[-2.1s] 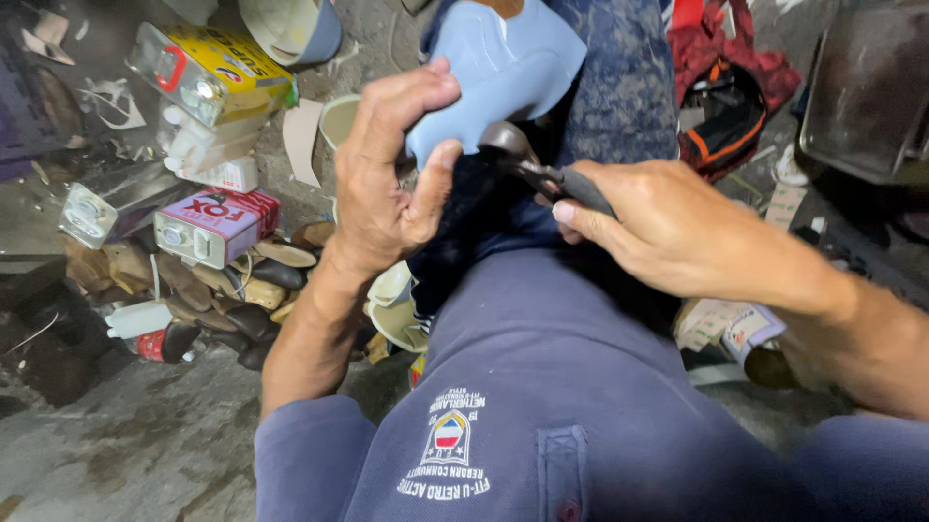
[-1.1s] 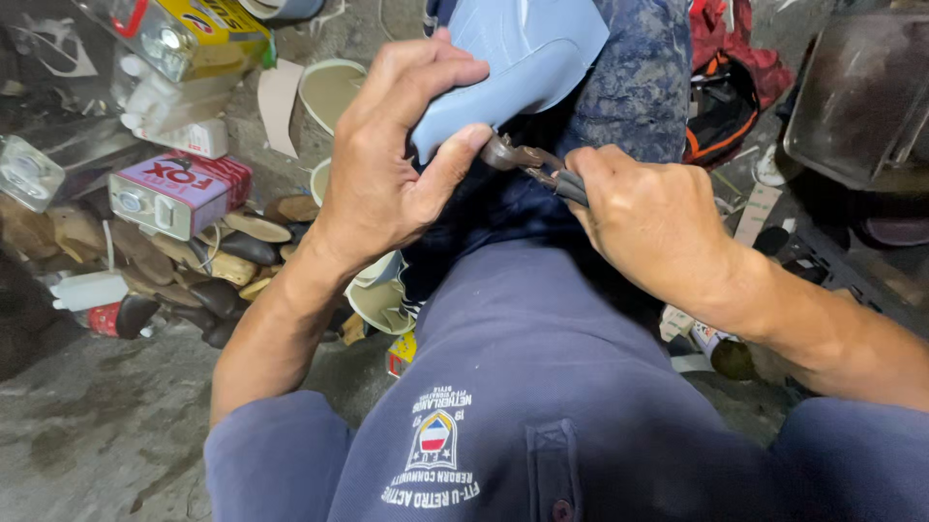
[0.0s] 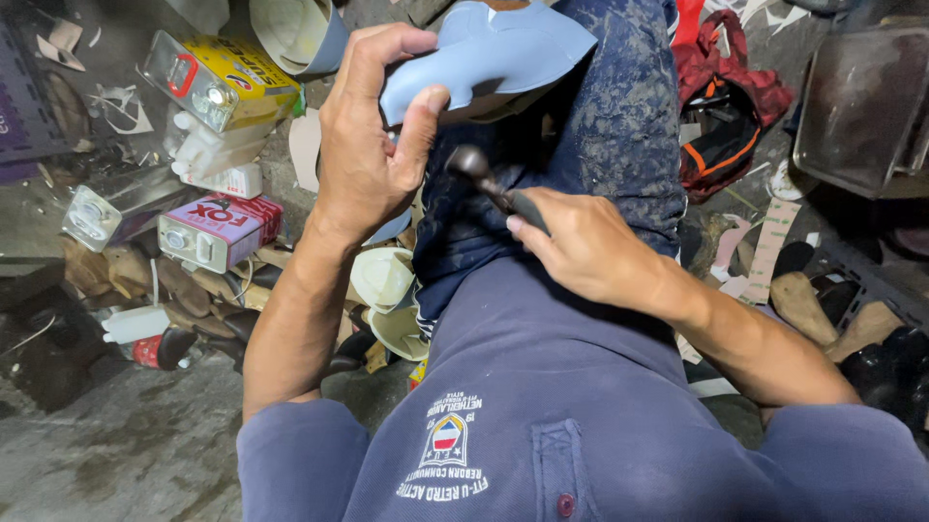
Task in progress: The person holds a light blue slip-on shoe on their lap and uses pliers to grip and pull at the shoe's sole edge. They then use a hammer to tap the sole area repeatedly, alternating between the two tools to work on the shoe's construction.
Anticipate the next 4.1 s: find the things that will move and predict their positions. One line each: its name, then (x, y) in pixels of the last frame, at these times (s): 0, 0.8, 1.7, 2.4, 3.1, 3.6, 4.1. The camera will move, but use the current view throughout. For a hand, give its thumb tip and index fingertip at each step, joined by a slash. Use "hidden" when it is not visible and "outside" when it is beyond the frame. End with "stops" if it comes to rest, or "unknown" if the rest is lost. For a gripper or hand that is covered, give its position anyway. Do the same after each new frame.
light blue slip-on shoe on a wooden last: (486, 61) (488, 54) (483, 75) (492, 80) (493, 92) (532, 97) (555, 111)
black-handled metal pliers: (501, 194) (528, 132) (504, 180) (520, 160) (499, 174) (628, 240) (628, 240)
left hand: (433, 92)/(426, 49) (428, 83)/(426, 40) (438, 91)/(422, 51) (446, 102)/(432, 66) (455, 129)/(437, 88) (485, 102)/(472, 76) (512, 93)/(500, 76)
right hand: (516, 226)/(505, 190) (541, 159)/(539, 135) (522, 206)/(512, 179) (534, 175)/(531, 164) (494, 192)/(511, 209) (745, 149)/(739, 102) unknown

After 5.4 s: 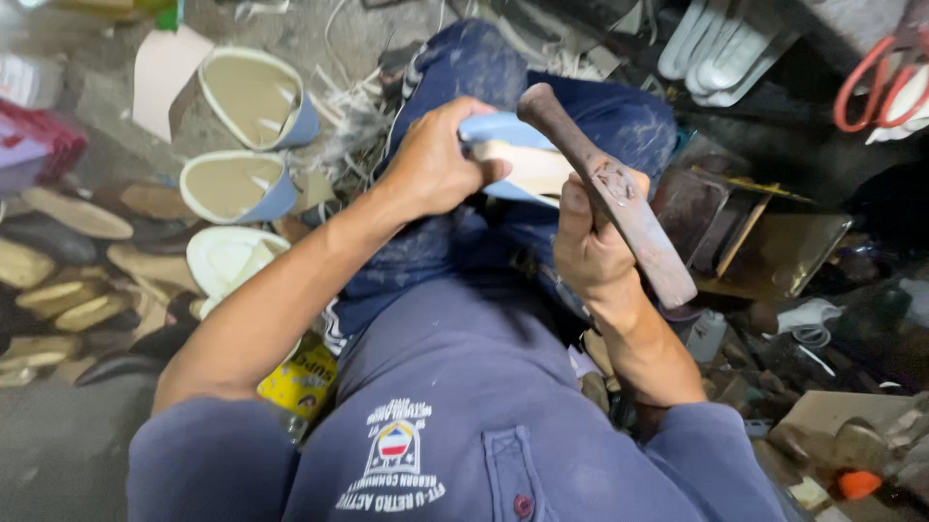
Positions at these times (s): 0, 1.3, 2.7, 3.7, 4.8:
light blue slip-on shoe on a wooden last: (520, 157) (578, 172) (577, 173) (522, 163) (495, 148)
wooden-handled cobbler's hammer: (607, 188) (614, 249) (577, 252) hidden hidden
left hand: (504, 171)/(498, 122) (561, 226)/(550, 157) (581, 207)/(563, 153) (528, 235)/(521, 212) (469, 104)/(525, 102)
right hand: (554, 178)/(552, 166) (650, 262)/(632, 267) (621, 261)/(619, 236) (801, 82)/(827, 104) unknown

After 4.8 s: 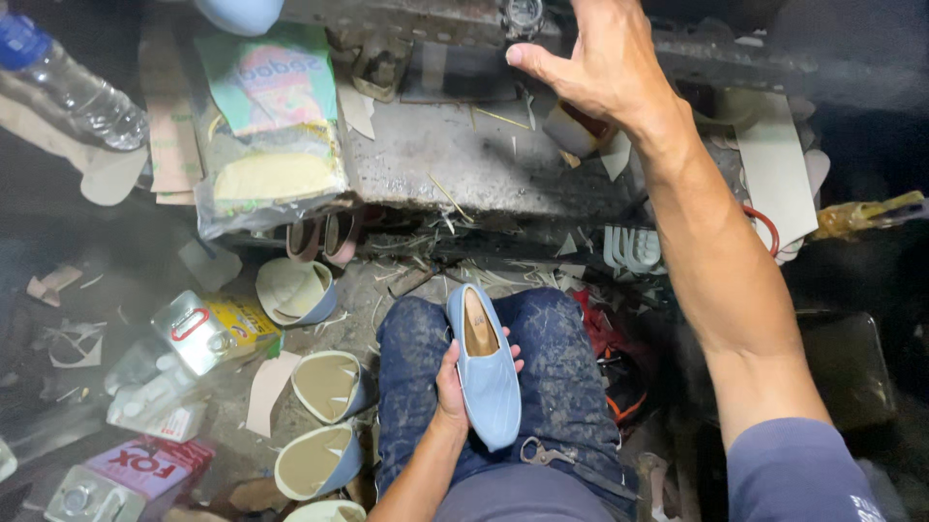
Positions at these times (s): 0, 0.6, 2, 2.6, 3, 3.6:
light blue slip-on shoe on a wooden last: (485, 365) (490, 352) (490, 355) (477, 319) (499, 349) (497, 360)
black-handled metal pliers: (566, 461) (566, 461) (566, 461) (566, 461) (581, 472) (608, 430)
left hand: (455, 344)/(497, 328) (463, 328)/(500, 317) (464, 333)/(501, 321) (441, 306)/(488, 290) (458, 335)/(508, 312) (452, 344)/(510, 319)
right hand: (517, 56)/outside (507, 61)/outside (508, 69)/outside (612, 282)/(611, 260) (598, 491)/(611, 479) (600, 436)/(586, 434)

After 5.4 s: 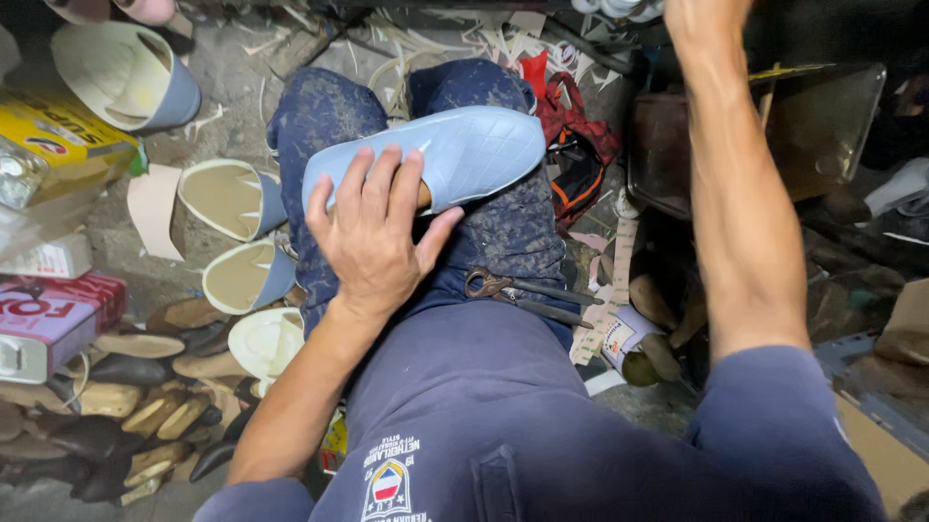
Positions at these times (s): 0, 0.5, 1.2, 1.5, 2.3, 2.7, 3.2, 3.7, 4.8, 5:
light blue slip-on shoe on a wooden last: (428, 162) (433, 169) (430, 168) (404, 177) (453, 185) (461, 185) (501, 252) (397, 153) (414, 164) (414, 151)
black-handled metal pliers: (525, 294) (525, 294) (525, 294) (525, 294) (550, 244) (544, 287) (579, 337) (499, 303) (554, 203) (555, 205)
left hand: (458, 216)/(416, 163) (455, 215)/(423, 179) (435, 218)/(422, 184) (353, 201)/(398, 140) (468, 188)/(404, 118) (484, 217)/(417, 117) (514, 270)/(475, 198) (425, 180)/(355, 93) (366, 146)/(427, 102) (359, 132)/(424, 96)
right hand: outside/(657, 37) (581, 109)/(575, 132) unknown

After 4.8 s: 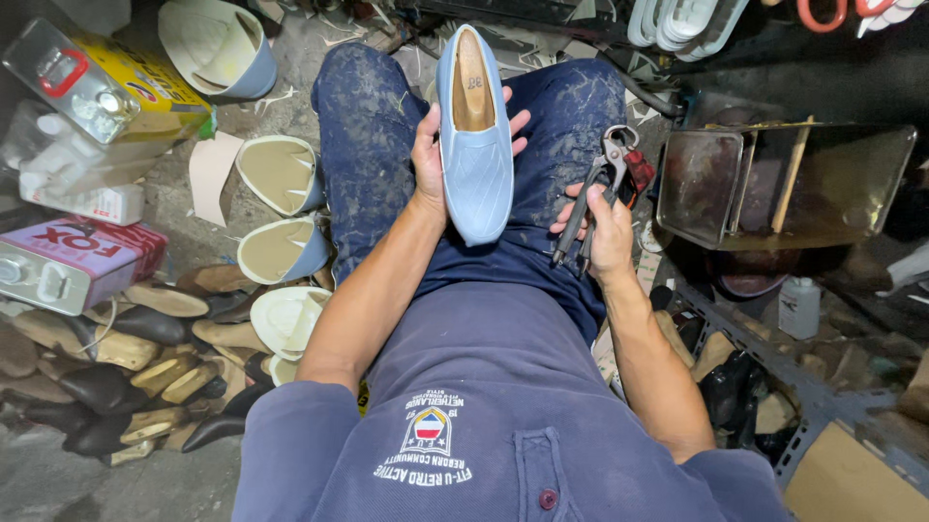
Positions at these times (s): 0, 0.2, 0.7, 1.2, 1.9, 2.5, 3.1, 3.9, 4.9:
light blue slip-on shoe on a wooden last: (473, 136) (476, 123) (471, 127) (477, 132) (503, 142) (575, 169) (568, 158) (559, 133) (546, 143)
black-handled metal pliers: (597, 191) (597, 193) (599, 190) (600, 190) (585, 191) (646, 218) (614, 223) (607, 171) (591, 220)
left hand: (436, 109)/(493, 84) (432, 96)/(492, 75) (424, 93)/(486, 73) (436, 101)/(501, 92) (504, 89)/(507, 55) (589, 184)/(591, 130) (560, 177)/(559, 118) (550, 121)/(545, 122) (556, 162)/(556, 101)
right hand: (594, 189)/(569, 192) (595, 190)/(570, 192) (596, 190)/(572, 191) (594, 191)/(571, 194) (576, 217)/(575, 214) (690, 242)/(678, 190) (634, 267)/(627, 223) (624, 190)/(591, 212) (604, 245)/(569, 235)

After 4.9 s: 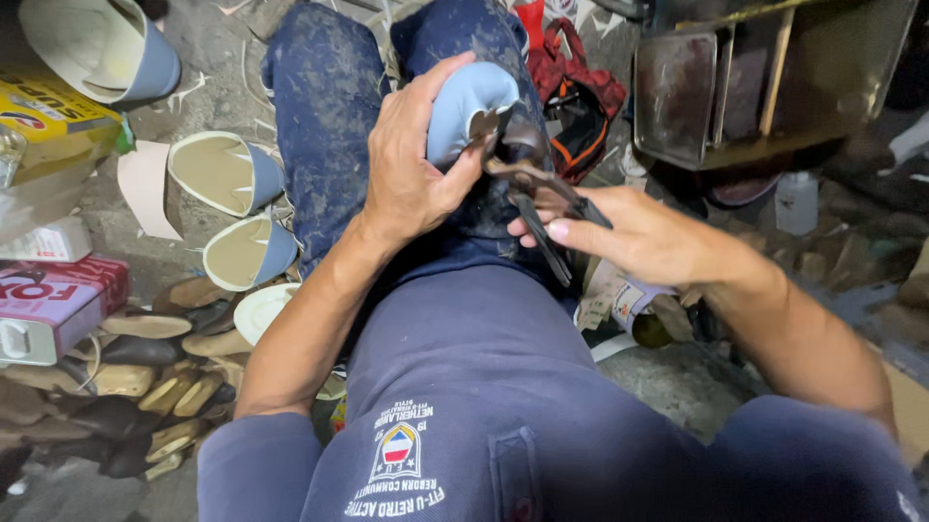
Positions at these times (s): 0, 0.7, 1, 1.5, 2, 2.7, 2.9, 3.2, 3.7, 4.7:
light blue slip-on shoe on a wooden last: (467, 119) (488, 139) (472, 138) (498, 161) (475, 126) (482, 131) (493, 140) (501, 155) (505, 143) (481, 129)
black-handled metal pliers: (540, 196) (580, 203) (556, 195) (588, 238) (570, 217) (547, 199) (560, 198) (590, 219) (599, 204) (565, 183)
left hand: (485, 139)/(466, 66) (494, 164)/(500, 98) (477, 164)/(479, 94) (505, 177)/(527, 124) (491, 144)/(478, 70) (493, 158)/(490, 79) (501, 167)/(504, 92) (511, 182)/(521, 114) (505, 175)/(525, 108) (483, 156)/(489, 80)
right hand: (552, 230)/(517, 218) (589, 229)/(559, 245) (552, 213)/(551, 216) (586, 262)/(548, 260) (603, 251)/(571, 194) (555, 231)/(515, 222) (575, 230)/(524, 214) (597, 250)/(552, 253) (600, 236)/(596, 242) (559, 207)/(561, 234)

